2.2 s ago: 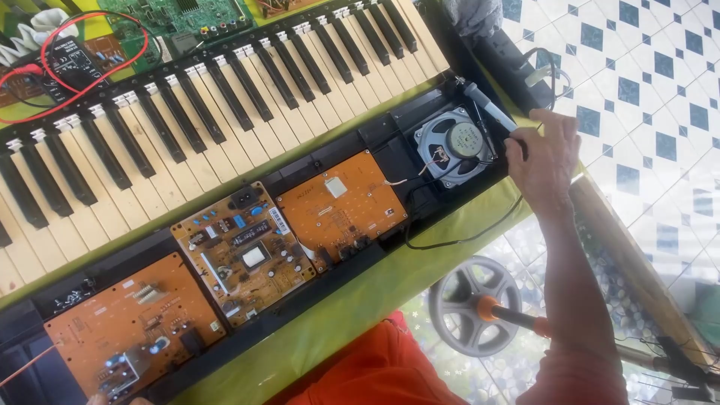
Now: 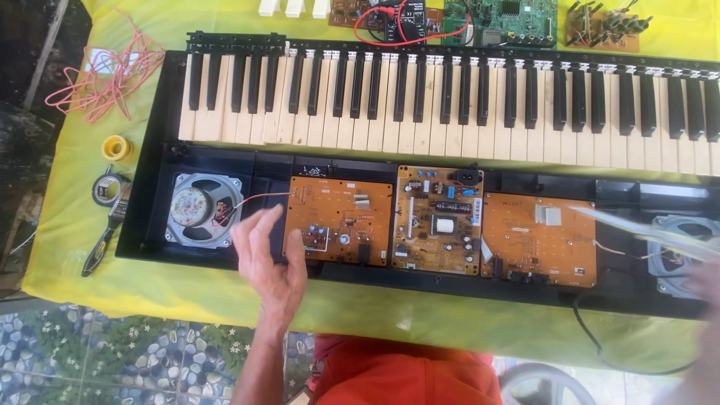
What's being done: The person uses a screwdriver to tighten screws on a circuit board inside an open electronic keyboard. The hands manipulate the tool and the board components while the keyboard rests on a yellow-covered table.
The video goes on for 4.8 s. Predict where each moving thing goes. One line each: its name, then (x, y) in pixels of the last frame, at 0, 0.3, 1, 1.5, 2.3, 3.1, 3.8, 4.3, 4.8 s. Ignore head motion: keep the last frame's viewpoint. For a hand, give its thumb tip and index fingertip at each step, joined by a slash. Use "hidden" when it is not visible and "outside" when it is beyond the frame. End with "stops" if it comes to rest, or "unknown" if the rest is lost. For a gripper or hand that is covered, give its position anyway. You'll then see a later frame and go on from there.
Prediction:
clear-handled tester screwdriver: (641, 230) (422, 202) (343, 174) (319, 163) (310, 168) stops
left hand: (295, 231)/(280, 212) (297, 233)/(296, 221) (288, 181)/(293, 176) stops
right hand: (664, 255)/(677, 236) (440, 206)/(439, 190) (352, 180)/(347, 164) (322, 169)/(316, 153) (314, 176)/(306, 160) stops

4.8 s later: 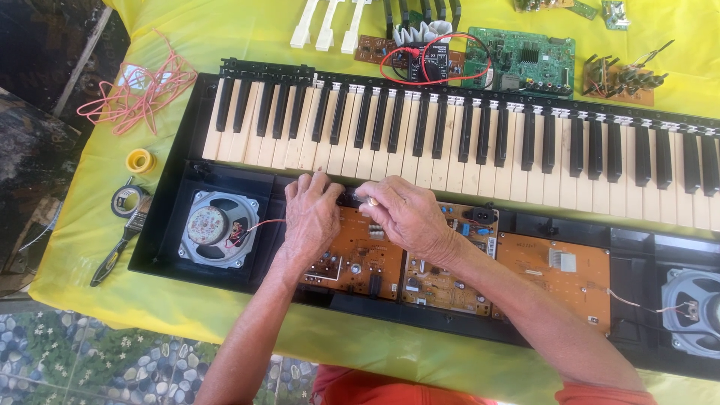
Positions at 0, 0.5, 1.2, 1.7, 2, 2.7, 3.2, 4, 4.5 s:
clear-handled tester screwdriver: (363, 199) (364, 199) (362, 195) (357, 205) (352, 203) (347, 198) (343, 195) (340, 195) (350, 191)
left hand: (333, 205)/(340, 195) (332, 205)/(341, 196) (328, 193)/(337, 189) (312, 193)/(327, 189) (300, 219)/(321, 213) (298, 276)/(305, 263) stops
right hand: (363, 203)/(358, 189) (365, 203)/(359, 189) (362, 201)/(357, 187) (355, 209)/(350, 195) (352, 205)/(347, 193) (337, 201)/(340, 194) (332, 199)/(333, 192) (329, 200)/(330, 191) (337, 194)/(339, 187)

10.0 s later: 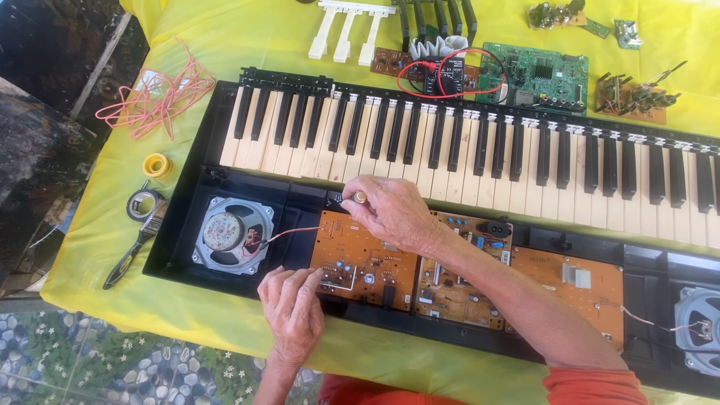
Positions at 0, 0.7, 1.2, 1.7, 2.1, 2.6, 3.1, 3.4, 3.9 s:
clear-handled tester screwdriver: (358, 198) (352, 187) (363, 191) (364, 189) (367, 190) (379, 192) (394, 195) stops
left hand: (311, 283)/(318, 267) (311, 283)/(318, 267) (315, 276)/(324, 263) (341, 217)/(343, 208) (345, 210)/(342, 207) (343, 207)/(348, 205) (341, 206)/(345, 202) (340, 204)/(344, 202) (340, 193)/(343, 194)
right hand: (347, 201)/(349, 194) (339, 192)/(341, 189) (353, 193)/(358, 190) (355, 190)/(355, 187) (359, 191)/(359, 188) (371, 193)/(370, 189) (383, 197)/(380, 191) (385, 198)/(382, 192) (386, 191)/(382, 187)

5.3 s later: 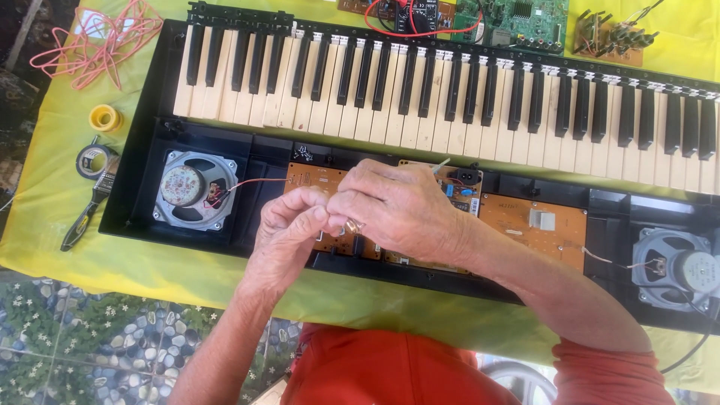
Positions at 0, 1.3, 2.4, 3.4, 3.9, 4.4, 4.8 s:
clear-handled tester screwdriver: (396, 195) (430, 165) (417, 150) (391, 167) (390, 155) (385, 156) (380, 159)
left hand: (327, 211)/(331, 212) (304, 246)/(303, 238) (368, 237)/(356, 204) (370, 233)/(347, 193) (367, 227)/(347, 193) (362, 225)/(346, 192) (361, 223)/(346, 190)
right hand: (333, 213)/(340, 206) (382, 183)/(379, 176) (374, 170)/(375, 166) (353, 184)/(357, 173) (345, 172)/(348, 164) (346, 172)/(346, 167) (336, 182)/(344, 170)

